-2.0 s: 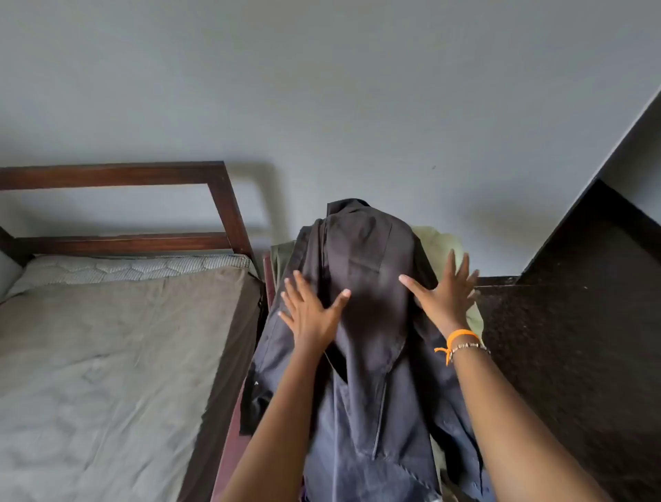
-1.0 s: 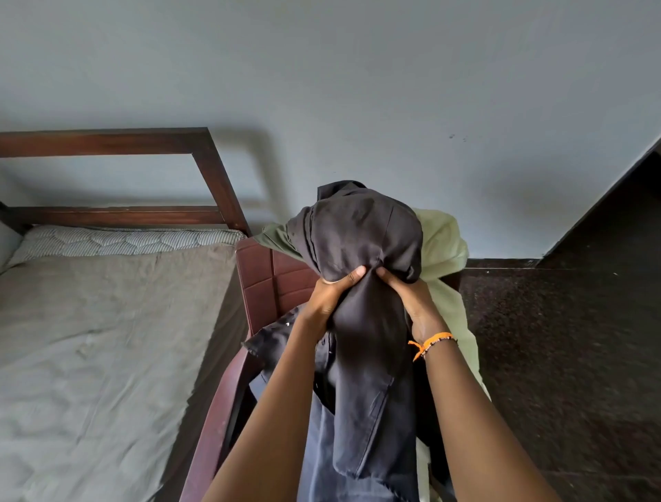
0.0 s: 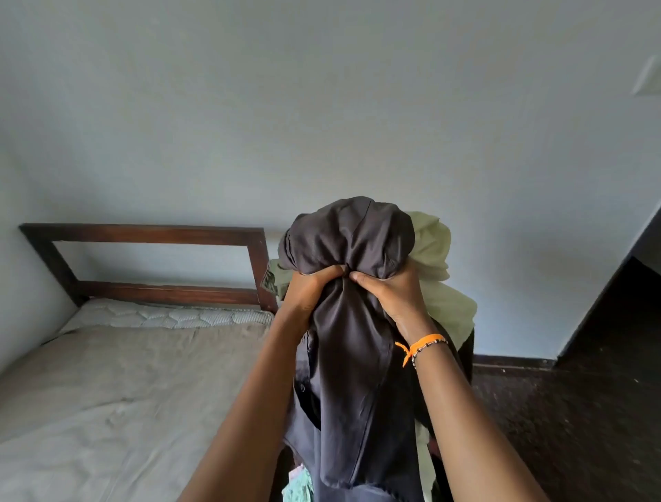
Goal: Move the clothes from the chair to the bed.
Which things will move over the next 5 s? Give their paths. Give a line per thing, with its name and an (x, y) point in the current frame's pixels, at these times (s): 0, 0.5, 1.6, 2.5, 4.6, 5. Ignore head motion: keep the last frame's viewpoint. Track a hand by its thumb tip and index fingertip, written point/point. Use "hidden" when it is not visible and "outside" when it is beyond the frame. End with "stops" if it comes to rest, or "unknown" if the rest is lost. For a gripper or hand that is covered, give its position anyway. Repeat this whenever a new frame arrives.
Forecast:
bundle of gray and pale green shirts: (356, 316) (147, 326) outside outside stops
pile of mixed patterned clothes: (297, 484) (297, 484) (297, 484) (297, 484) outside outside
left hand: (345, 269)/(337, 258) (57, 281)/(43, 259) outside outside outside outside/(195, 501)
right hand: (351, 276)/(366, 257) (63, 291)/(89, 258) outside outside unknown

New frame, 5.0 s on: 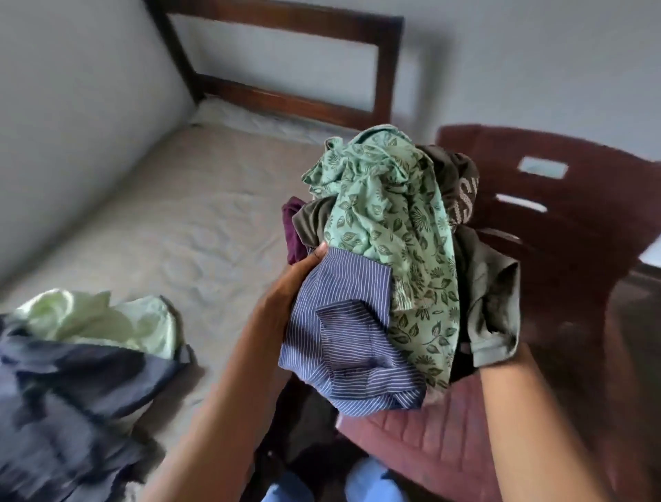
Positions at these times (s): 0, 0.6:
pile of mixed patterned clothes: (387, 269) (78, 296)
left hand: (330, 253)/(344, 261) (29, 295)/(40, 299)

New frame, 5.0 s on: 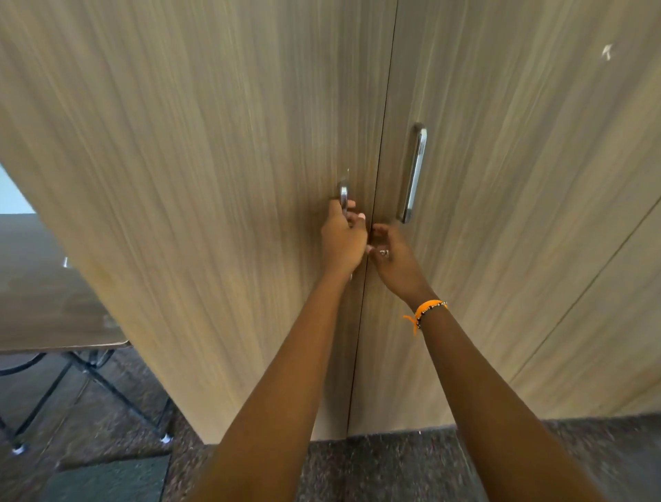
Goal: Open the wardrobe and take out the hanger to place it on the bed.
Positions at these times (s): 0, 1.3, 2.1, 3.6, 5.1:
wooden wardrobe door with padlock: (238, 207) (91, 367) (6, 359) outside outside
wooden wardrobe door with keyhole: (485, 207) (485, 207) (485, 207) (542, 248) outside
left hand: (355, 215)/(352, 207) outside unknown
right hand: (367, 248)/(371, 229) outside outside (430, 258)/(485, 233) outside

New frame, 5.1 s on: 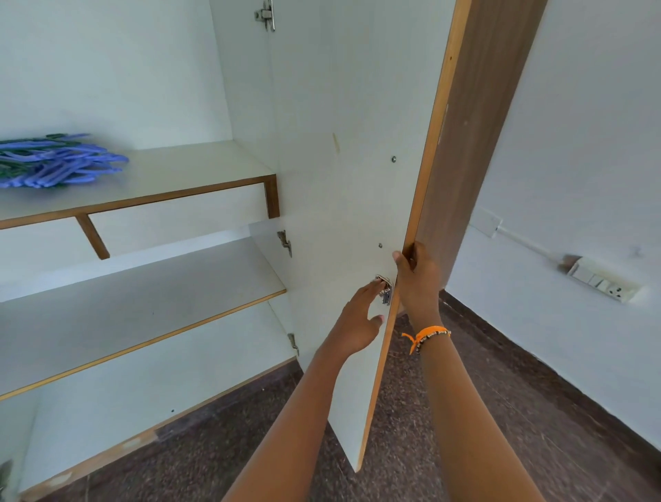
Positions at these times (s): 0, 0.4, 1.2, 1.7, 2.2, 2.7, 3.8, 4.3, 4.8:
bunch of blue and green hangers: (52, 162) (52, 162) (52, 162) (52, 162) (61, 180) (67, 179) (88, 181) (90, 181) (76, 188)
left hand: (382, 312)/(383, 277) (328, 277)/(336, 263) outside/(11, 249) outside outside outside (25, 146)/(42, 158) (10, 142)/(45, 156) (12, 153)/(17, 155)
right hand: (397, 252)/(398, 257) (345, 262)/(338, 257) (35, 232)/(22, 234) (20, 138)/(16, 142) (9, 148)/(38, 153) (23, 167)/(24, 156) (41, 155)/(77, 150) (39, 151)/(73, 152) (20, 163)/(57, 155)

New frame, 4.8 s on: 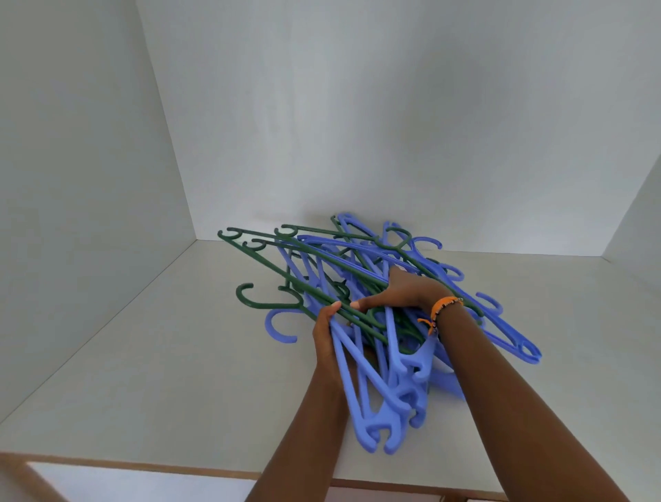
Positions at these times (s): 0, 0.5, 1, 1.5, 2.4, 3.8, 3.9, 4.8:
bunch of blue and green hangers: (372, 311) (325, 321) (288, 388) outside hidden hidden hidden hidden
left hand: (353, 295)/(362, 303) (284, 323)/(302, 343) (226, 426)/(269, 437) unknown
right hand: (352, 303)/(384, 278) (302, 325)/(338, 262) (253, 395)/(295, 295) outside unknown

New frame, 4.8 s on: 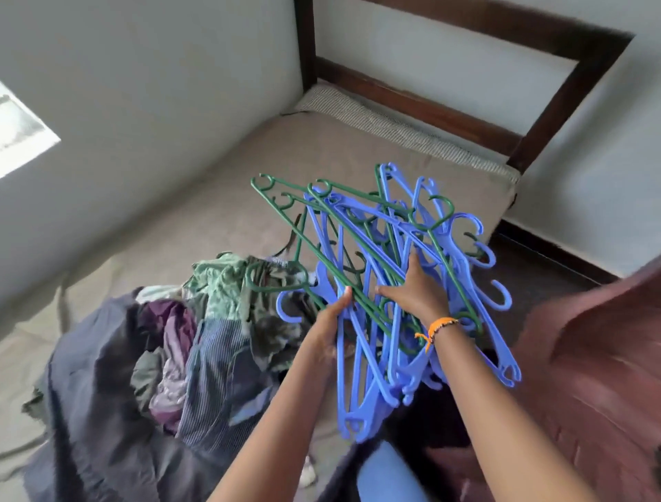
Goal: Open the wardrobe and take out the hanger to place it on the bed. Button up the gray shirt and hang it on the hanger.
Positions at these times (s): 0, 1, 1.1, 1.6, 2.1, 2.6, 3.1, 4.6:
bunch of blue and green hangers: (387, 279) (375, 255) (374, 255) (382, 235) stops
dark gray button-up shirt: (93, 404) (93, 404) (93, 404) (93, 404) (130, 412) (135, 416) (138, 427) outside
left hand: (367, 290)/(369, 304) (342, 264)/(339, 265) (323, 268)/(327, 260) (207, 382)/(205, 359) (133, 423)/(84, 444) (195, 454)/(204, 454) (125, 371)/(132, 353) unknown
right hand: (374, 283)/(416, 246) (355, 255)/(364, 244) (342, 263)/(343, 254) (229, 365)/(222, 333) (236, 393)/(236, 383) (173, 350)/(176, 347) (158, 378)/(149, 384) unknown

